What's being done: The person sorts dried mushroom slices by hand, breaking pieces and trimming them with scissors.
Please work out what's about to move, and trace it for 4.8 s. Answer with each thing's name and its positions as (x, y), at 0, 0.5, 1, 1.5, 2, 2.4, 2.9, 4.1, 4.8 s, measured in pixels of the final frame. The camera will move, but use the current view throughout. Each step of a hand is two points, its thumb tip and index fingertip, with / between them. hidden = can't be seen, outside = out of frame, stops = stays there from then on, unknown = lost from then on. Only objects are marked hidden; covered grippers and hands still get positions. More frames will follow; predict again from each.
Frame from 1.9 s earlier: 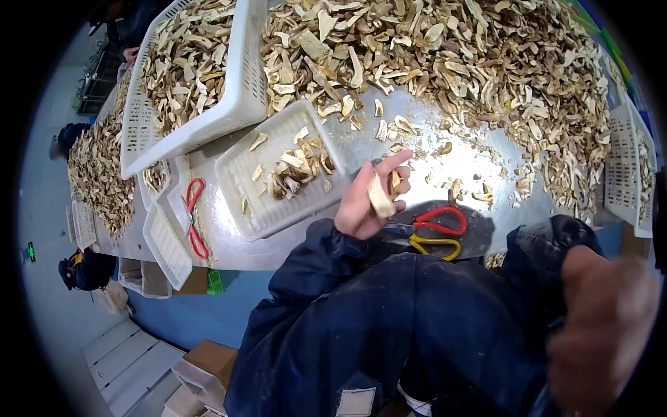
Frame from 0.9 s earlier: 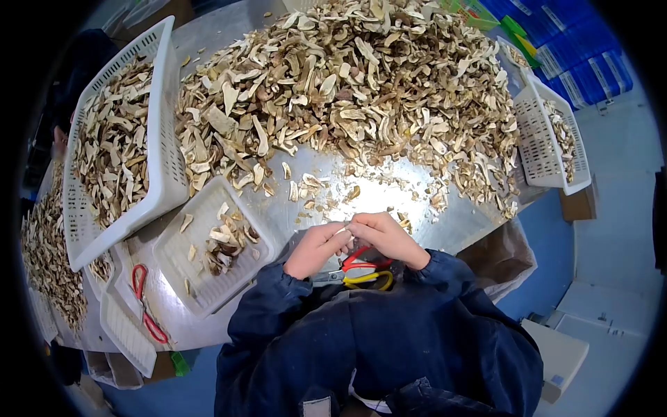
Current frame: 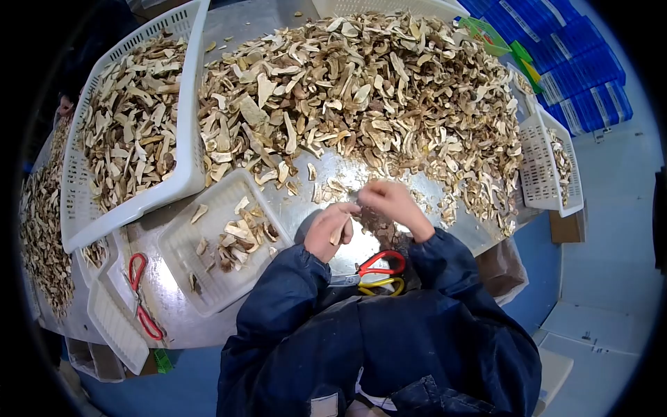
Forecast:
small bunch of dried mushroom slices: (338, 235) (340, 218) (328, 228) (330, 247) hidden hidden hidden hidden hidden
broad yellowish mushroom slice: hidden hidden hidden (369, 213) (363, 231) (363, 241) (363, 243) (202, 273) (202, 273)
narrow tan mushroom slice: hidden hidden hidden hidden hidden hidden hidden (376, 208) (361, 241)
left hand: (344, 216)/(355, 216) (326, 200)/(339, 194) (327, 205)/(330, 216) (326, 210)/(332, 206) (357, 239)/(356, 229) (365, 243)/(364, 237) (363, 245)/(363, 240) (344, 237)/(344, 217) (373, 261)/(374, 271)
right hand: (365, 193)/(364, 196) (360, 182)/(365, 179) (379, 168)/(381, 157) (387, 199)/(392, 203) (377, 223)/(378, 231) (380, 227)/(378, 236) (381, 227)/(380, 234) (387, 216)/(383, 223) (373, 253)/(379, 261)

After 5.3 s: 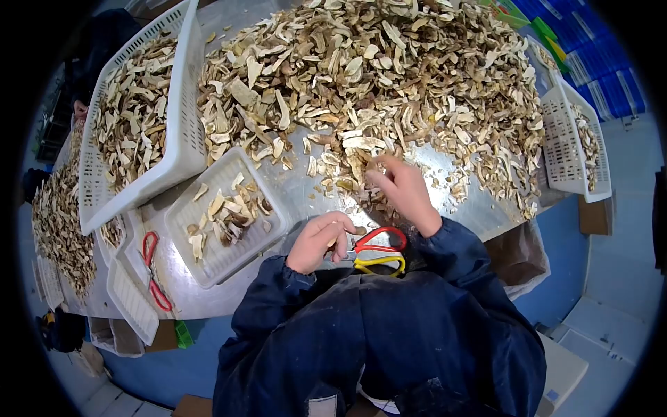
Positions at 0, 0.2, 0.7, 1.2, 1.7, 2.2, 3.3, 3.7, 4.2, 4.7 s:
cream oblong mushroom slice: hidden (370, 153) (338, 206) (342, 209) (348, 210) (344, 210) (325, 201) (318, 200) (336, 226) (321, 232)
left hand: (342, 226)/(349, 233) (337, 219)/(346, 218) (333, 209)/(342, 198) (340, 214)/(344, 204) (343, 216)/(345, 203) (331, 211)/(341, 207) (309, 202)/(325, 194) (303, 201)/(319, 194) (325, 212)/(338, 218) (320, 210)/(325, 209)
right hand: (371, 176)/(376, 180) (379, 160)/(382, 161) (357, 205)/(361, 216) (351, 212)/(356, 216) (354, 210)/(354, 213) (358, 207)/(357, 214) (357, 208)/(343, 207) (360, 206)/(354, 207) (344, 221)/(350, 231) (354, 178)/(367, 170)

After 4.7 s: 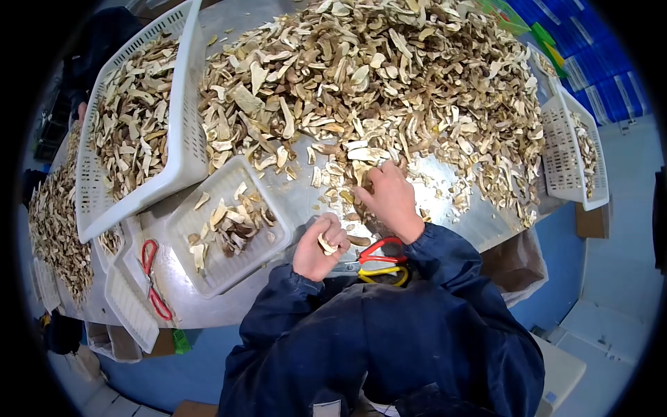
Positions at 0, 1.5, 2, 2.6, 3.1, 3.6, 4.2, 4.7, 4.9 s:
long wide cream mushroom slice: hidden (336, 220) (322, 231) (309, 238) (326, 228) hidden hidden hidden hidden
slender white mushroom slice: hidden hidden hidden hidden (360, 201) (352, 242) (315, 246) stops
left hand: (327, 222)/(332, 222) (341, 221)/(347, 209) (321, 219)/(334, 215) (320, 230)/(332, 210) (341, 217)/(348, 208) (360, 248)/(359, 247) (316, 233)/(326, 221) (322, 225)/(326, 222) (320, 226)/(324, 223)
right hand: (360, 190)/(373, 182) (353, 228)/(353, 229) (372, 218)/(372, 216) (370, 176)/(370, 167) (365, 199)/(355, 201) (356, 229)/(364, 241) (359, 183)/(362, 182) (381, 168)/(378, 162) (369, 188)/(360, 180)

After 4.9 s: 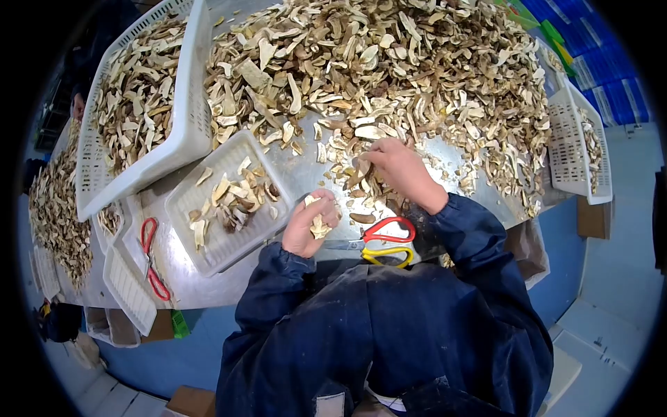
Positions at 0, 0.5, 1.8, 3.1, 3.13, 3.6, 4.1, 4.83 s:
slender white mushroom slice: (319, 224) (335, 218) hidden hidden hidden hidden hidden hidden
curved cream mushroom slice: (360, 170) (350, 175) (329, 210) (326, 214) (327, 213) hidden hidden hidden
broad white mushroom slice: (370, 132) (370, 132) (370, 132) (383, 152) (379, 151) (326, 191) (317, 211) (317, 217)
left hand: (325, 200)/(330, 197) (337, 189)/(344, 182) (330, 190)/(331, 180) (326, 194)/(330, 185) (327, 193)/(331, 184) (322, 184)/(325, 177) (310, 190)/(320, 192) (312, 196)/(318, 196)
right hand: (376, 164)/(367, 156) (367, 171)/(363, 182) (380, 140)/(386, 137) (392, 157)/(397, 159) (393, 156)/(397, 159) (371, 176)/(368, 175) (366, 149)/(371, 149) (377, 129)/(380, 121)

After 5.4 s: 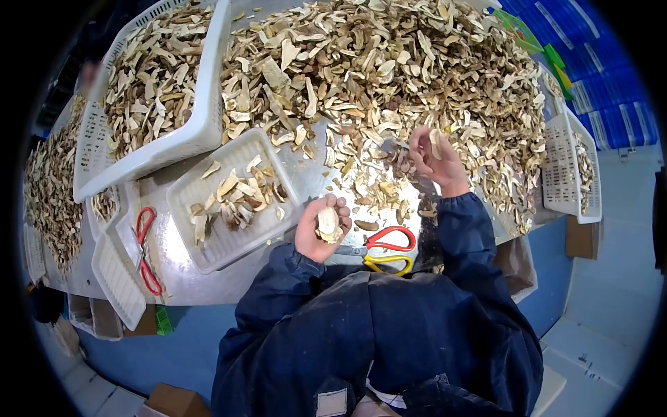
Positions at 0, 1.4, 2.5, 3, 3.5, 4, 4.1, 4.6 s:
brown-edged mushroom slice: (436, 144) (359, 174) (341, 200) (339, 227) (348, 197) (340, 202) (338, 207) (336, 221)
left hand: (325, 199)/(329, 205) (323, 198)/(338, 177) (340, 212)/(340, 204) (340, 232)/(344, 241) (345, 202)/(353, 194) (330, 191)/(346, 183) (330, 194)/(346, 187) (339, 203)/(346, 192)
right hand: (425, 135)/(417, 136) (378, 176)/(357, 161) (351, 200)/(356, 204) (350, 214)/(351, 217) (361, 150)/(368, 145) (376, 160)/(374, 153) (379, 163)/(374, 155) (381, 172)/(376, 165)

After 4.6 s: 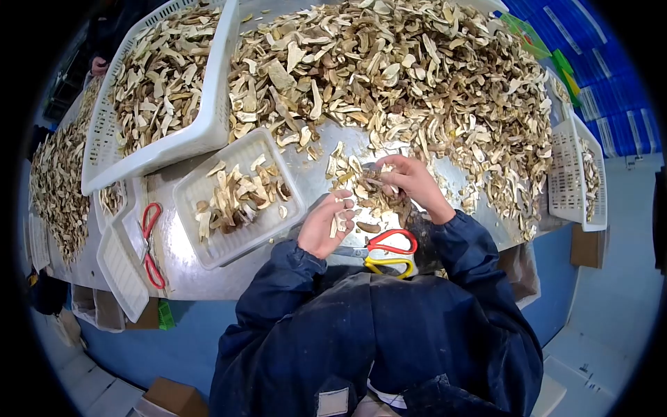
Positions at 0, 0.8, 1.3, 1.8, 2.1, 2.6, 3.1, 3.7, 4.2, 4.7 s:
thin brown and white mushroom slice: (375, 179) (379, 237) (361, 225) (325, 243) (332, 238) (335, 241) (343, 232) (348, 238) (358, 242) (362, 233)
small yellow mushroom piece: hidden hidden hidden hidden hidden hidden (388, 189) (429, 193) (367, 238) (374, 225)
left hand: (341, 205)/(348, 194) (374, 234)/(376, 250) (363, 231)/(368, 244) (324, 216)/(327, 213) (331, 214)/(336, 213) (337, 213)/(346, 211) (354, 206)/(367, 196) (359, 211)/(365, 208) (371, 215)/(378, 214) (376, 205)/(388, 196)
right hand: (384, 174)/(379, 167) (373, 222)/(376, 235) (365, 225)/(369, 235) (362, 195)/(369, 195) (364, 204)/(368, 202) (384, 190)/(393, 191) (395, 191)/(395, 192) (437, 183)/(433, 191) (425, 161)/(432, 166) (414, 193)/(408, 202)

